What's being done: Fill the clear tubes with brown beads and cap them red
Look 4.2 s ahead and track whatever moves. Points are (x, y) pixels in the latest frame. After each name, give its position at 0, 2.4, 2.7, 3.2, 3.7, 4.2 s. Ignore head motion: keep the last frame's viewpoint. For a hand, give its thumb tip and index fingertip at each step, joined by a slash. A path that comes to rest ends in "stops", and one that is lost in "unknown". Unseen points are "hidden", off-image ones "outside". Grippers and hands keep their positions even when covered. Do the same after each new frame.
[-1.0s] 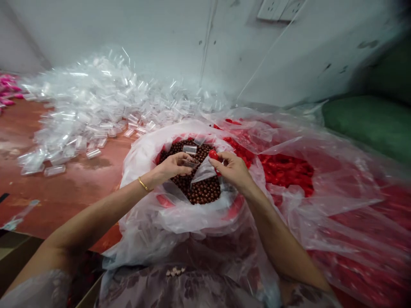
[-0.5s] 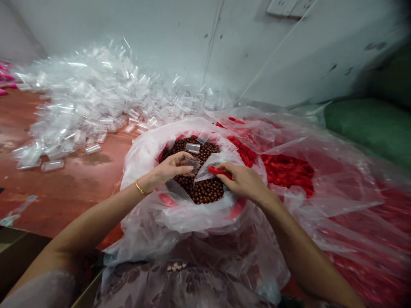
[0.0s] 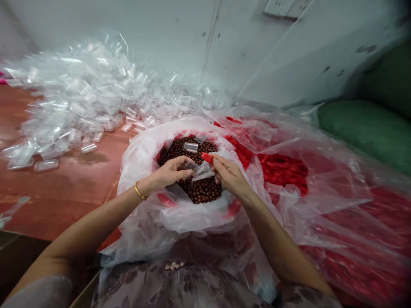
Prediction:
clear plastic tube: hidden (175, 163) (173, 163) (171, 164) (190, 159) (189, 162)
red cap: hidden (254, 156) (216, 163) (219, 164) (222, 163) (208, 154)
right hand: (212, 160)/(201, 155) (245, 158)/(247, 153) (213, 165)/(210, 163) (215, 166)/(212, 167) (217, 165)/(213, 166) (211, 160)/(202, 153)

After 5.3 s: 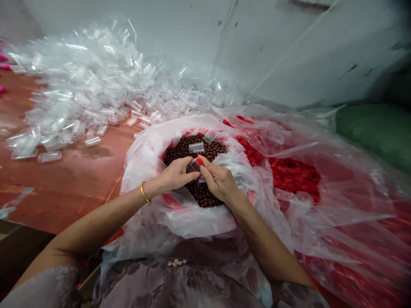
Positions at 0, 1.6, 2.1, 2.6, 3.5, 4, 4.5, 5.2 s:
clear plastic tube: (193, 168) (169, 182) (145, 190) (118, 199) (183, 181) hidden hidden hidden
red cap: (200, 162) (179, 176) (152, 183) (122, 190) (184, 173) hidden hidden hidden
left hand: (202, 174)/(196, 172) (186, 189)/(177, 185) unknown
right hand: (200, 168)/(193, 158) (237, 152)/(230, 150) (250, 164)/(246, 164) (247, 154)/(241, 141) (176, 187)/(176, 173) (258, 159)/(254, 156) (249, 164)/(246, 163) (265, 166)/(263, 161)

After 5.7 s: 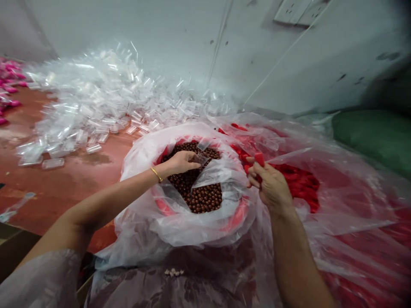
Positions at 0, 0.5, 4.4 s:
clear plastic tube: (201, 160) (186, 169) hidden
red cap: (258, 160) (199, 156) hidden
left hand: (201, 167)/(201, 165) (193, 175)/(189, 172) unknown
right hand: (251, 161)/(248, 160) (201, 160)/(199, 157) (239, 153)/(234, 151)

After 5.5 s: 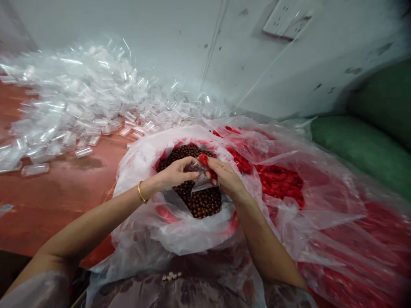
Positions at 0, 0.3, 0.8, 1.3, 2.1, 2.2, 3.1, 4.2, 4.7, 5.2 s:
clear plastic tube: (195, 167) (185, 173) (180, 172) (185, 180) (190, 178) (190, 181) (147, 193) hidden hidden hidden
red cap: (204, 160) (193, 167) (189, 165) (189, 173) (194, 174) (195, 177) (156, 185) hidden hidden hidden
handful of clear tubes: hidden hidden hidden hidden hidden hidden hidden (166, 129) (177, 120) (200, 134)
left hand: (206, 176)/(201, 169) (196, 177)/(192, 171) (194, 178)/(188, 171) (194, 185)/(191, 181) (188, 182)/(183, 181) (189, 185)/(184, 184) (157, 189)/(150, 193) (150, 140)/(143, 119) (174, 126)/(175, 114) (183, 148)/(197, 137)
right hand: (206, 158)/(199, 164) (197, 162)/(187, 163) (191, 165)/(184, 163) (191, 172)/(182, 168) (190, 161)/(185, 170) (193, 156)/(186, 163) (206, 140)/(180, 148) (180, 136)/(179, 119) (179, 122)/(180, 111) (197, 139)/(198, 122)

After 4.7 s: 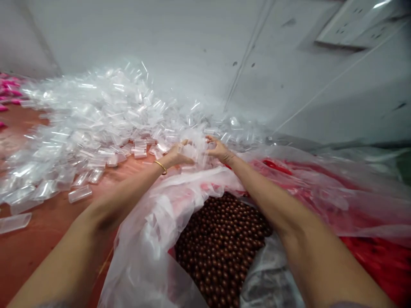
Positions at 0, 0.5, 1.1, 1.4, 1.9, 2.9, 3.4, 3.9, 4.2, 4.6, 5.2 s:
handful of clear tubes: (198, 150) (242, 188) (227, 247) (228, 254) (242, 285) outside stops
white plastic bag of brown beads: (215, 248) (215, 248) (215, 248) (225, 278) (218, 266) (225, 291) outside outside outside outside (212, 264)
left hand: (194, 160)/(196, 144) (215, 212)/(240, 194) (197, 270)/(211, 259) (194, 272)/(208, 258) (210, 306)/(216, 264) outside/(246, 292) outside (252, 290)/(249, 286) outside (259, 293)/(252, 277) outside/(227, 260)
right hand: (200, 153)/(202, 139) (239, 196)/(236, 166) (294, 289)/(309, 247) (306, 297)/(290, 259) (301, 244)/(287, 238) outside outside outside outside outside outside

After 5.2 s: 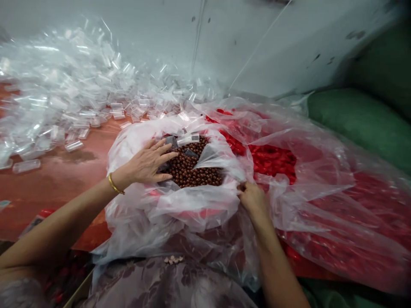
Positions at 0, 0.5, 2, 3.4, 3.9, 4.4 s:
left hand: (172, 176)/(177, 155) (206, 185)/(212, 181) (198, 184)/(203, 177) (201, 179)/(204, 174) (204, 169)/(211, 165) (161, 151)/(162, 138)
right hand: (237, 188)/(236, 191) (230, 165)/(229, 153) (230, 193)/(222, 193) (227, 187)/(228, 189) (219, 177)/(220, 182) (224, 172)/(224, 175)

